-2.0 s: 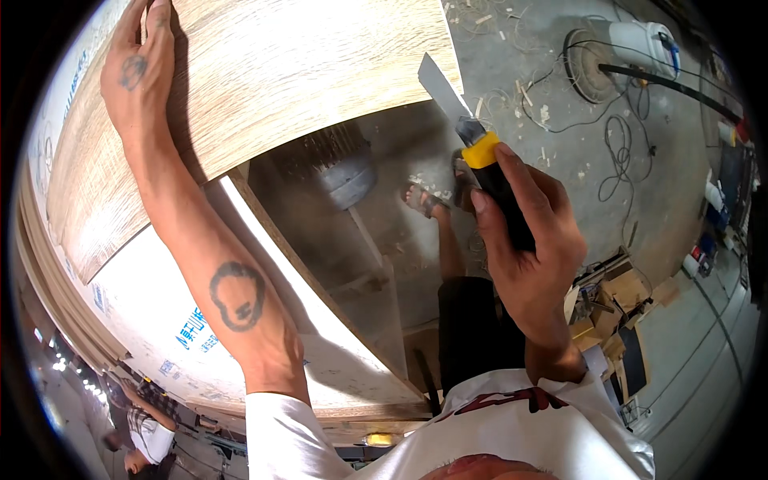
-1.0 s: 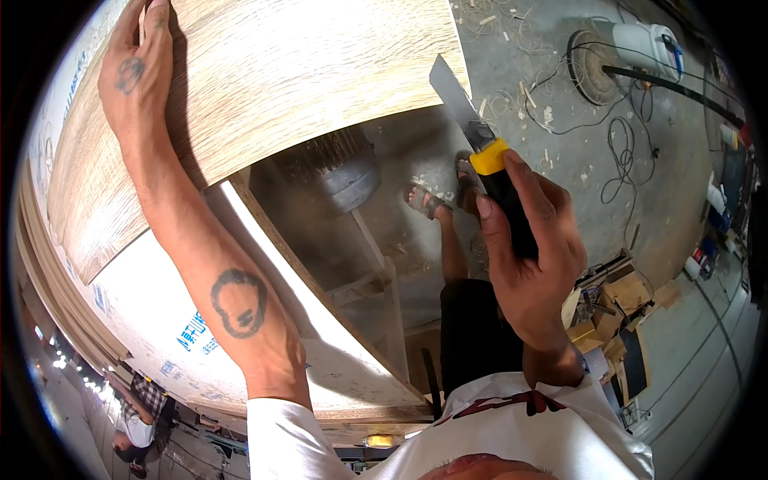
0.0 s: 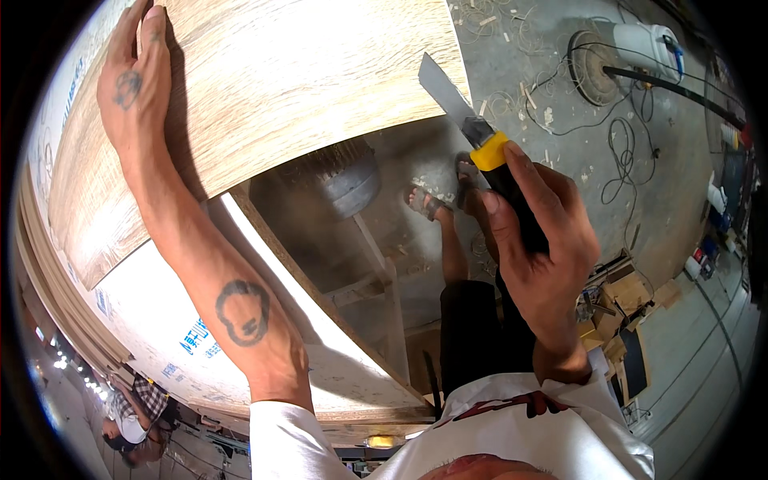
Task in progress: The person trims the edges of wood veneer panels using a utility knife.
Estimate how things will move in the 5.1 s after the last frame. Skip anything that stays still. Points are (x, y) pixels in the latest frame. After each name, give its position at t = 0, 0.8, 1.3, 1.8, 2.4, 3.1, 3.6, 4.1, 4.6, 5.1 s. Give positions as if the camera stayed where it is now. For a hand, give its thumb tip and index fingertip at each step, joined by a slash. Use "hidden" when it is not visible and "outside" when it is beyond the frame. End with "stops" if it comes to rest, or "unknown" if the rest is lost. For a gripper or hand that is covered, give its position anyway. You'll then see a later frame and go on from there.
yellow and black utility knife: (490, 152) (493, 132) (488, 109) (482, 70) (469, 24) outside outside outside outside outside
wood veneer panel with a rounded corner: (246, 89) (244, 83) (241, 85) (238, 85) (233, 86) (223, 85) (203, 78) (202, 68) (192, 59) (164, 68)
right hand: (485, 202)/(508, 146) (497, 182)/(510, 126) (498, 161)/(507, 102) (496, 121)/(498, 60) (492, 68)/(490, 14) (479, 2)/outside outside outside unknown

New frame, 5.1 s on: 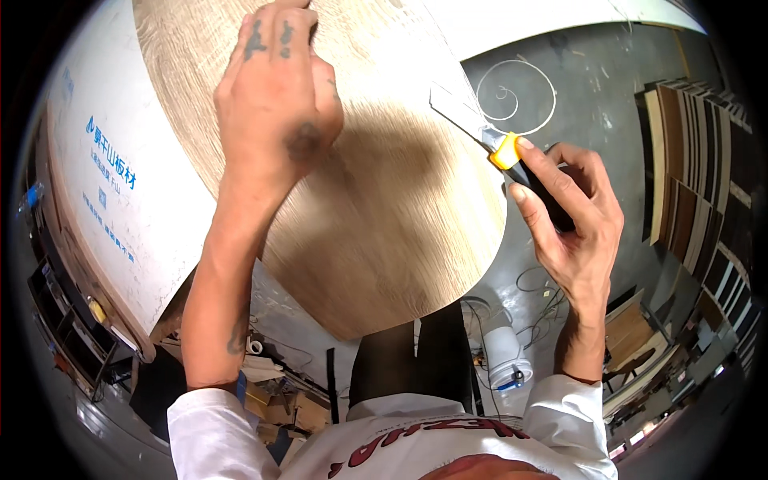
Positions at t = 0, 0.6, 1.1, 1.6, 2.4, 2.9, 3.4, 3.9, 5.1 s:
yellow and black utility knife: (505, 152) outside outside hidden hidden hidden (644, 128) (588, 260) (581, 255)
wood veneer panel with a rounded corner: (342, 108) (294, 77) (254, 14) outside outside (179, 69) (292, 141) (321, 94) hidden
left hand: (302, 55)/(311, 19) (328, 71)/(324, 33) (349, 88)/(341, 65) (357, 83)/(346, 89) (390, 334)/(402, 314) (236, 386)/(246, 358) (107, 212)/(120, 221) (338, 11)/outside unknown
right hand: (515, 190)/(522, 146) (449, 22)/outside outside unknown

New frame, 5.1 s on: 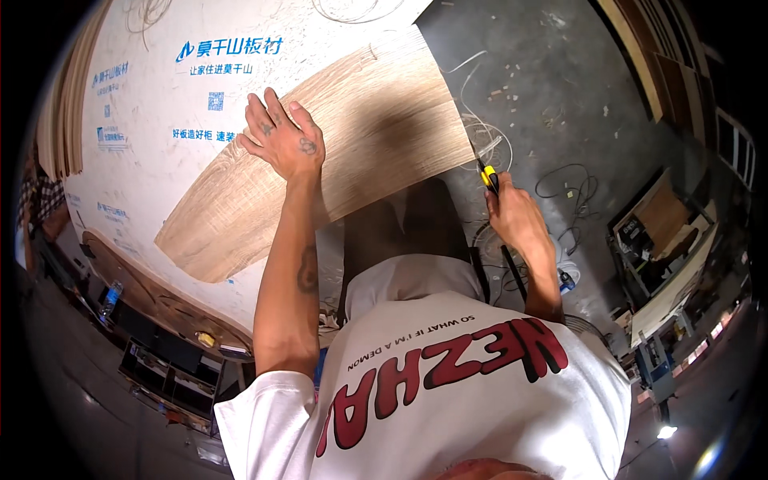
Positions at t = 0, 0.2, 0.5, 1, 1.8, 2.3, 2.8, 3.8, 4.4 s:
yellow and black utility knife: (488, 175) (489, 178) (489, 178) (478, 180) (501, 98) (459, 19) outside hidden hidden
wood veneer panel with a rounded corner: hidden hidden (331, 152) (329, 149) (305, 140) stops
right hand: (491, 194)/(501, 190) (492, 196)/(502, 193) (492, 196)/(502, 193) (466, 195)/(468, 190) (469, 89)/(482, 80) (437, 16)/(451, 13) outside (480, 5)/outside unknown

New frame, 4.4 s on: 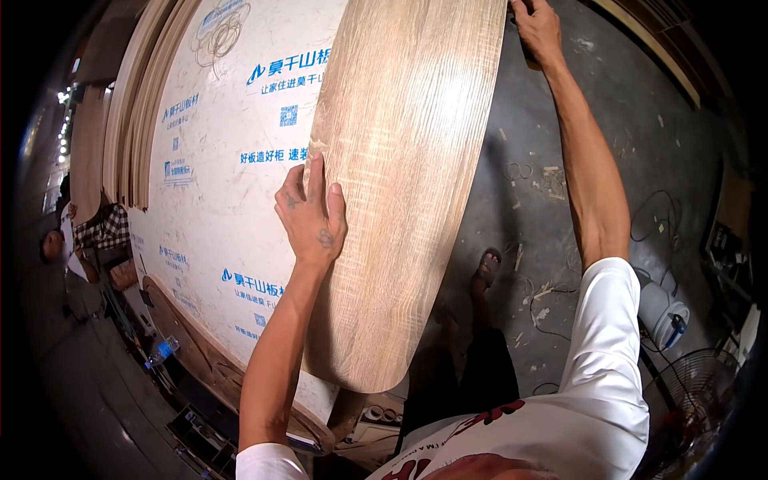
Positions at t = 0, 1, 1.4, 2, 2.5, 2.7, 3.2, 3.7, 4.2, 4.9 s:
wood veneer panel with a rounded corner: (396, 162) (392, 202) (396, 209) (400, 174) (398, 179) (392, 190) (394, 213) (382, 252) (381, 264) (385, 255)
small dark piece of sandpaper: hidden hidden (518, 88) (510, 54) (504, 30) (483, 123) (493, 117) (426, 318) (427, 318) hidden
left hand: (336, 189)/(317, 159) (344, 174)/(326, 145) (339, 173)/(320, 145) (334, 185)/(317, 156) (337, 183)/(318, 154) (338, 178)/(319, 151) (344, 172)/(321, 141) (338, 171)/(316, 142) stops

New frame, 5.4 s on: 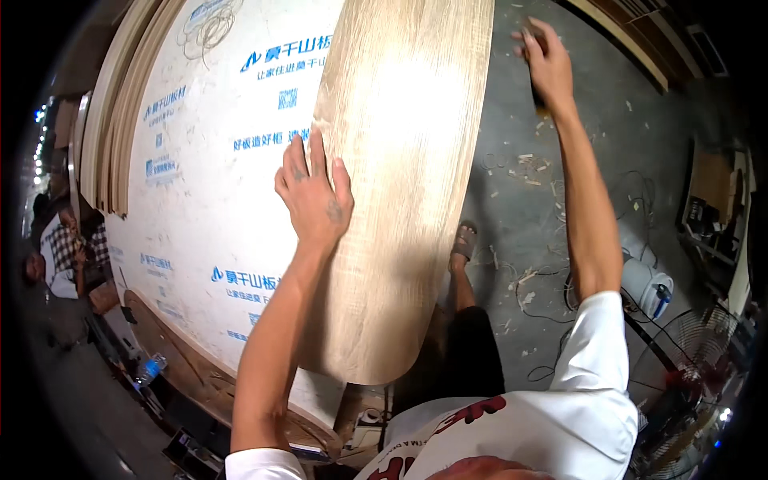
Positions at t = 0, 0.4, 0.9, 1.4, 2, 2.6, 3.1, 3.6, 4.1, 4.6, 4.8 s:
yellow and black utility knife: (541, 106) (546, 83) (551, 56) (540, 125) (467, 339) (463, 295) (419, 204) (508, 191) hidden hidden hidden
wood veneer panel with a rounded corner: (396, 150) (393, 144) (392, 146) (391, 148) (387, 182) (385, 228) (348, 258) (365, 236) (376, 253) (383, 252) (386, 251)
small dark piece of sandpaper: hidden outside (480, 4) (477, 65) (468, 157) (451, 252) (394, 180) (424, 198) (483, 271) (474, 250) (470, 242)
right hand: (527, 41)/(523, 26) outside (498, 17)/(485, 2) (492, 84)/(479, 64) (432, 343)/(417, 334) (456, 262)/(454, 242) (422, 194)/(398, 172) (453, 196)/(418, 193) (502, 271)/(482, 268) (419, 374)/(410, 368) (433, 382)/(423, 375)

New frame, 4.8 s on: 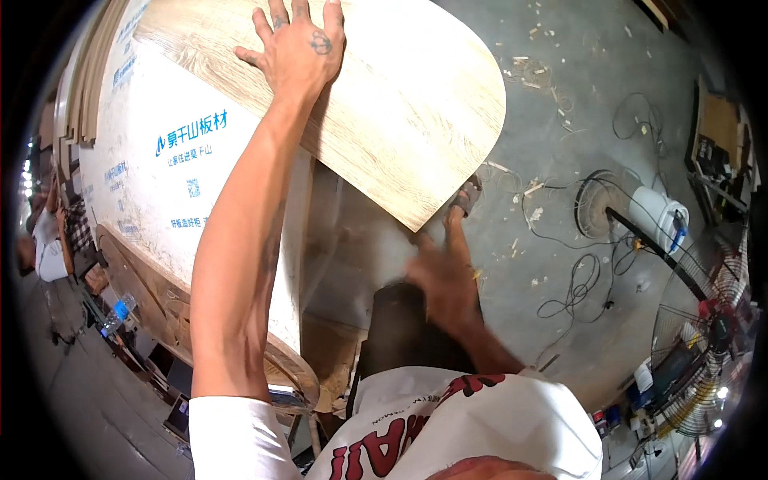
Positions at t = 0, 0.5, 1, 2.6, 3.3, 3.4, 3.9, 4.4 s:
yellow and black utility knife: hidden (535, 7) (578, 98) (507, 329) (488, 153) (498, 151) (636, 142) (660, 82)
wood veneer panel with a rounded corner: (342, 70) hidden hidden (270, 33) (274, 32) (270, 38) outside hidden
small dark piece of sandpaper: (447, 38) (429, 18) (483, 87) hidden hidden hidden hidden hidden
right hand: (424, 265)/(406, 251) (471, 16)/(427, 6) (513, 92)/(479, 77) (507, 295)/(501, 288) (460, 116)/(464, 122) (479, 114)/(482, 120) (611, 83)/(605, 70) (644, 38)/(615, 9)

